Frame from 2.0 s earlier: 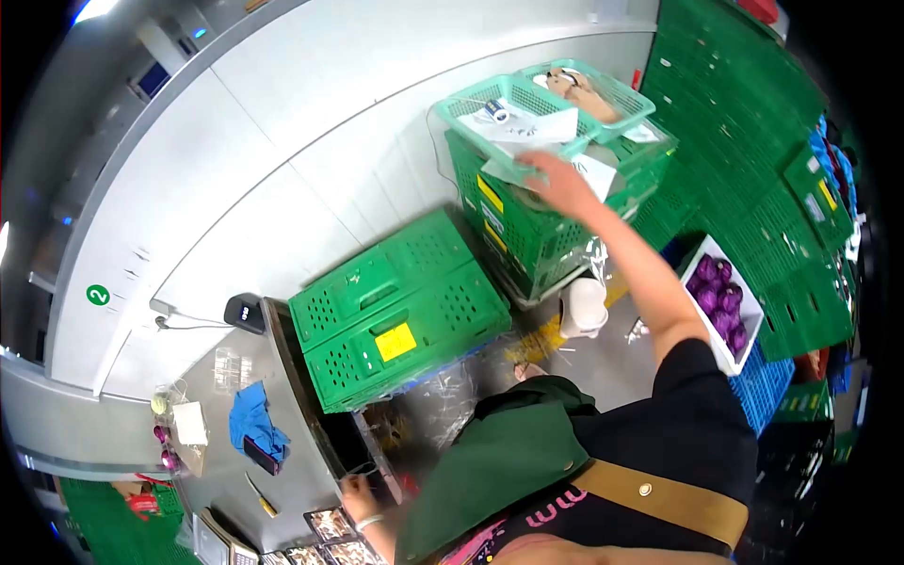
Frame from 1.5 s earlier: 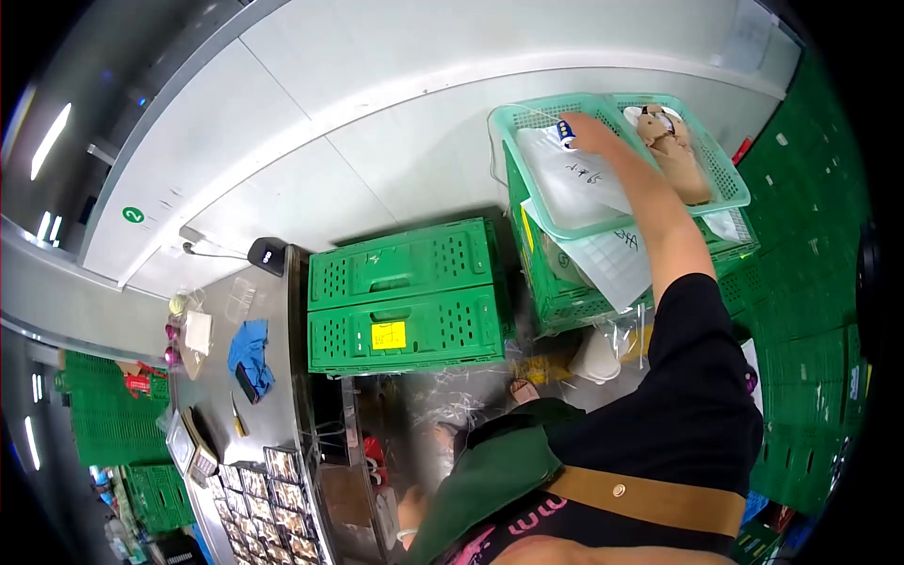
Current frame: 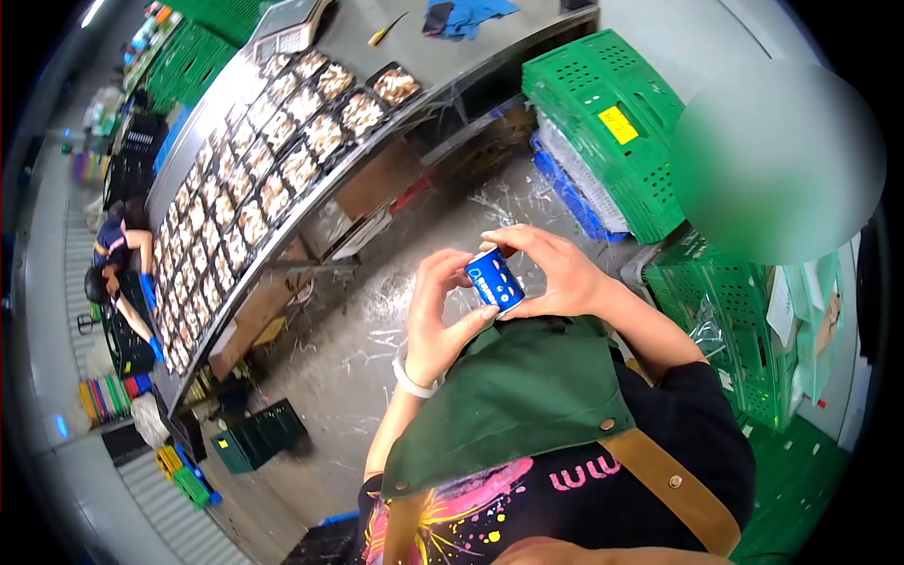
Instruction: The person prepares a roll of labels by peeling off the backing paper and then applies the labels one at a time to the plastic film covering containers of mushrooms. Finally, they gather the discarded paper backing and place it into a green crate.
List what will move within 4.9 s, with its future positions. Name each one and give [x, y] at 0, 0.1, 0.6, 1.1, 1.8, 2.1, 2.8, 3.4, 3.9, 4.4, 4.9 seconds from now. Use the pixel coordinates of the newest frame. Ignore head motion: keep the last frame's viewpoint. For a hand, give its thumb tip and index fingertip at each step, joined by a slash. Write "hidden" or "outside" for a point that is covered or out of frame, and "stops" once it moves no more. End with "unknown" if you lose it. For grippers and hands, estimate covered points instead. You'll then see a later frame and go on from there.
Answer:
roll of blue and white labels: [494, 281] [473, 301] [486, 338] [504, 336] [516, 355] [520, 352] [518, 351] [511, 348] stops
left hand: [497, 314]/[470, 258] [476, 318]/[450, 279] [482, 351]/[466, 324] [501, 351]/[482, 326] [509, 368]/[491, 347] [510, 366]/[496, 345] [507, 367]/[493, 345] [483, 357]/[477, 347] [481, 351]/[478, 343] [491, 367]/[483, 353] [485, 354]/[481, 348]
right hand: [509, 316]/[490, 237] [490, 330]/[463, 252] [508, 361]/[458, 300] [526, 356]/[476, 305] [536, 377]/[491, 327] [539, 374]/[495, 326] [535, 373]/[493, 328] [526, 367]/[487, 328] [522, 366]/[480, 328] [529, 372]/[491, 333] [526, 367]/[487, 325]

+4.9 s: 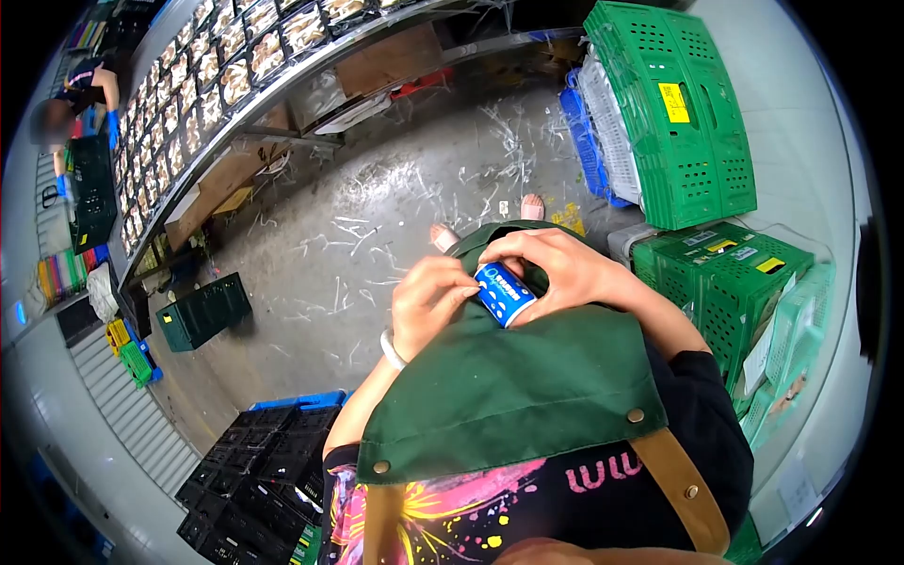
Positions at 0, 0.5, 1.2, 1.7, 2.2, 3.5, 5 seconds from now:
roll of blue and white labels: [504, 294] [501, 298] [497, 300] [504, 306] [502, 297] [432, 239] [337, 245]
left hand: [472, 290]/[469, 282] [473, 307]/[463, 295] [470, 296]/[468, 292] [479, 313]/[471, 312] [491, 319]/[466, 268] [386, 212]/[378, 193] [316, 250]/[338, 230]
right hand: [518, 323]/[488, 259] [511, 327]/[495, 257] [506, 329]/[487, 257] [522, 327]/[503, 268] [529, 304]/[491, 258] [450, 252]/[426, 217] [492, 213]/[490, 200]

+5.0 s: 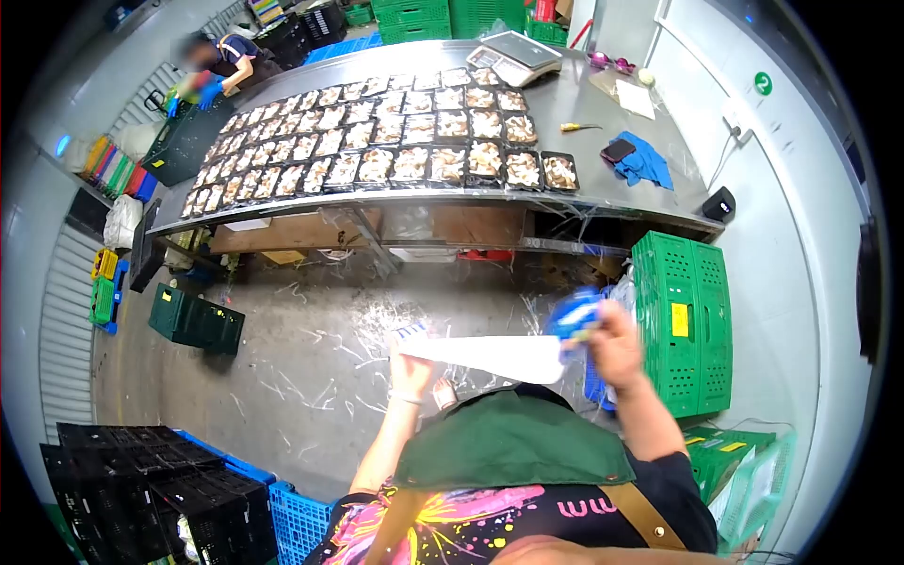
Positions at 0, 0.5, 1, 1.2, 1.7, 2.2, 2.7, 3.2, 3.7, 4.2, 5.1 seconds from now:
roll of blue and white labels: [410, 338] [260, 327] [372, 302] [385, 307] [294, 360] [247, 325] [296, 319] [303, 313] [264, 356] [358, 302] [321, 319]
left hand: [391, 332]/[418, 327] [245, 344]/[259, 314] [344, 329]/[360, 268] [356, 331]/[377, 274] [276, 366]/[285, 347] [229, 348]/[236, 313] [277, 327]/[276, 297] [288, 329]/[300, 299] [247, 363]/[240, 342] [361, 330]/[349, 273] [327, 343]/[327, 298]
right hand: [583, 330]/[583, 324] [809, 302]/[801, 286] [514, 341]/[501, 342] [462, 339]/[450, 310] [603, 305]/[604, 303] [564, 311]/[555, 278] [567, 354]/[572, 351] [523, 325]/[515, 295] [608, 335]/[611, 331] [444, 342]/[438, 316] [423, 338]/[419, 308]

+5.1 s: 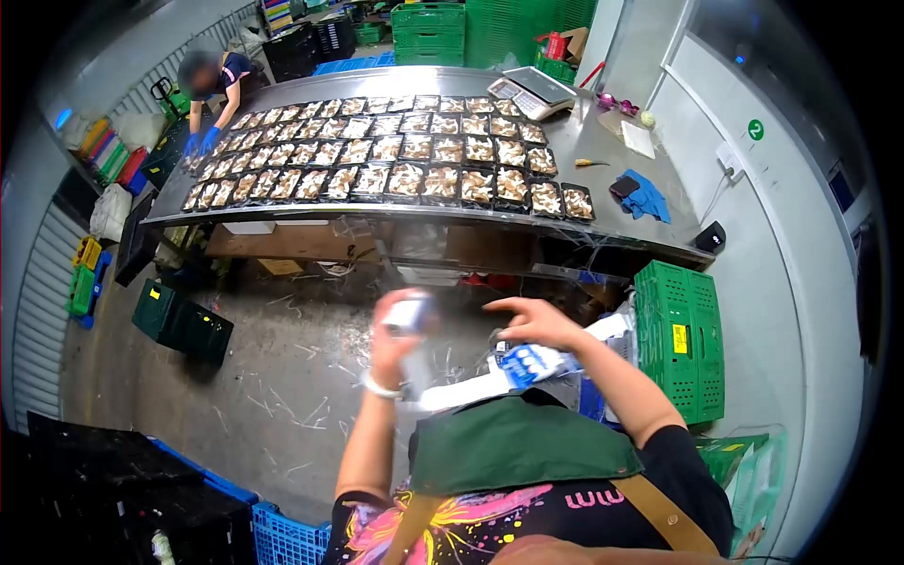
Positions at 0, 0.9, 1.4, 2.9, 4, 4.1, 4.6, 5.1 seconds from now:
roll of blue and white labels: [408, 315] [299, 327] [246, 333] [542, 230] [551, 191] [556, 190] [541, 189] [536, 197]
blue and white label: hidden hidden hidden hidden [564, 159] [571, 153] [586, 182] [580, 202]
left hand: [419, 339]/[411, 294] [287, 343]/[293, 323] [252, 352]/[229, 326] [544, 241]/[541, 233] [556, 192]/[551, 185] [560, 191]/[555, 184] [545, 189]/[540, 181] [538, 195]/[534, 192]
right hand: [502, 339]/[491, 312] [543, 314]/[548, 290] [519, 280]/[512, 275] [551, 230]/[552, 219] [568, 162]/[557, 164] [576, 158]/[565, 154] [589, 180]/[587, 180] [580, 201]/[579, 197]

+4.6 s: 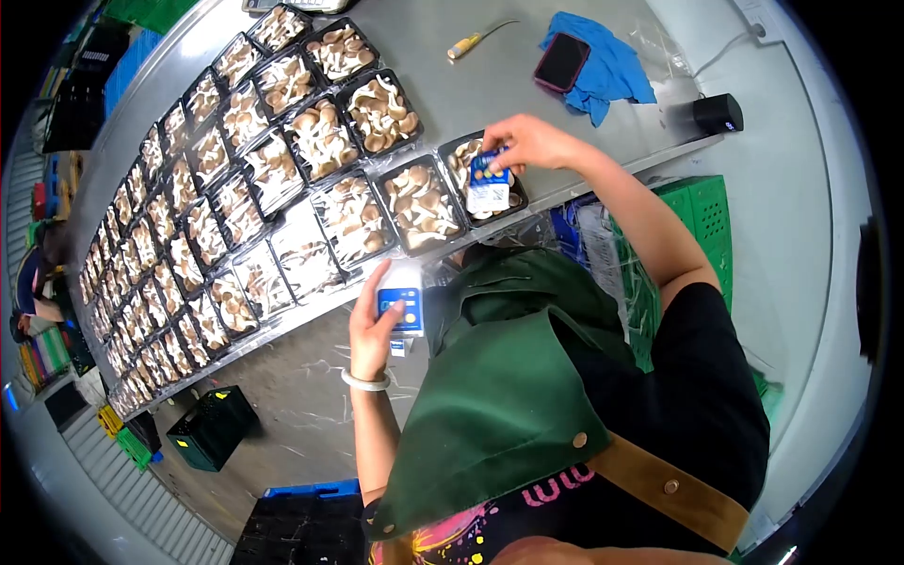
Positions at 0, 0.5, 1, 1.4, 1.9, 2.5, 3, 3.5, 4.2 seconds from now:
roll of blue and white labels: [400, 308] [398, 312] [394, 301] [391, 294] [412, 307] [411, 324] [396, 309] [392, 298] [394, 273]
blue and white label: hidden hidden hidden hidden [418, 300] [412, 160] [420, 207] stops
blue and white label: hidden hidden hidden hidden hidden [406, 299] [385, 286] [378, 279] [391, 260]
left hand: [405, 309]/[389, 266] [401, 310]/[390, 283] [397, 299]/[385, 274] [392, 294]/[364, 267] [397, 299]/[382, 279] [412, 328]/[414, 320] [396, 312]/[396, 306] [392, 302]/[391, 296] [397, 280]/[392, 263]
right hand: [494, 169]/[489, 159] [487, 180]/[482, 165] [485, 175]/[476, 159] [476, 196]/[463, 177] [416, 291]/[412, 277] [404, 149]/[404, 135] [422, 195]/[424, 176] [454, 229]/[428, 187] [394, 254]/[393, 238]

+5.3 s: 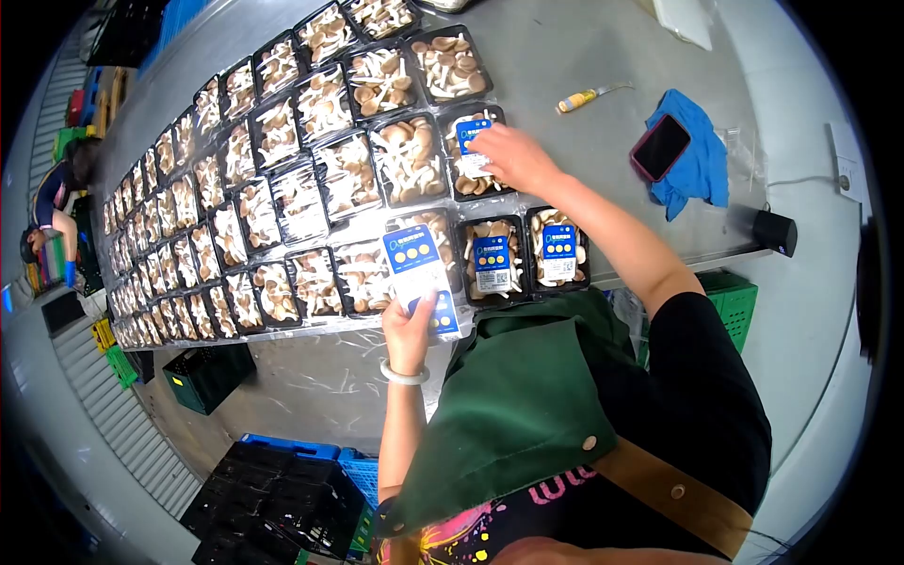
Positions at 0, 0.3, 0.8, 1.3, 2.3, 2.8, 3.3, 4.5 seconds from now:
roll of blue and white labels: [428, 294] [451, 279] [441, 276] [402, 255] [415, 242] [383, 229] [395, 222] [353, 286]
blue and white label: [415, 261] [447, 244] [422, 230] [445, 66] [431, 53] stops
blue and white label: hidden hidden hidden [386, 207] [377, 181] [381, 10] [369, 5] [369, 5]
blue and white label: hidden hidden hidden hidden hidden [365, 188] [377, 179] [378, 86]
left hand: [431, 293]/[431, 287] [452, 281]/[451, 274] [439, 256]/[430, 245] [407, 261]/[409, 256] [409, 219]/[408, 213] [382, 237]/[383, 230] [391, 225]/[391, 223] [334, 253]/[327, 243]
right hand: [483, 170]/[475, 140] [452, 231]/[438, 211] [423, 216]/[423, 212] [452, 72]/[442, 47] [381, 155]/[377, 155] [381, 14]/outside [357, 135]/[351, 129] [379, 86]/[377, 61]

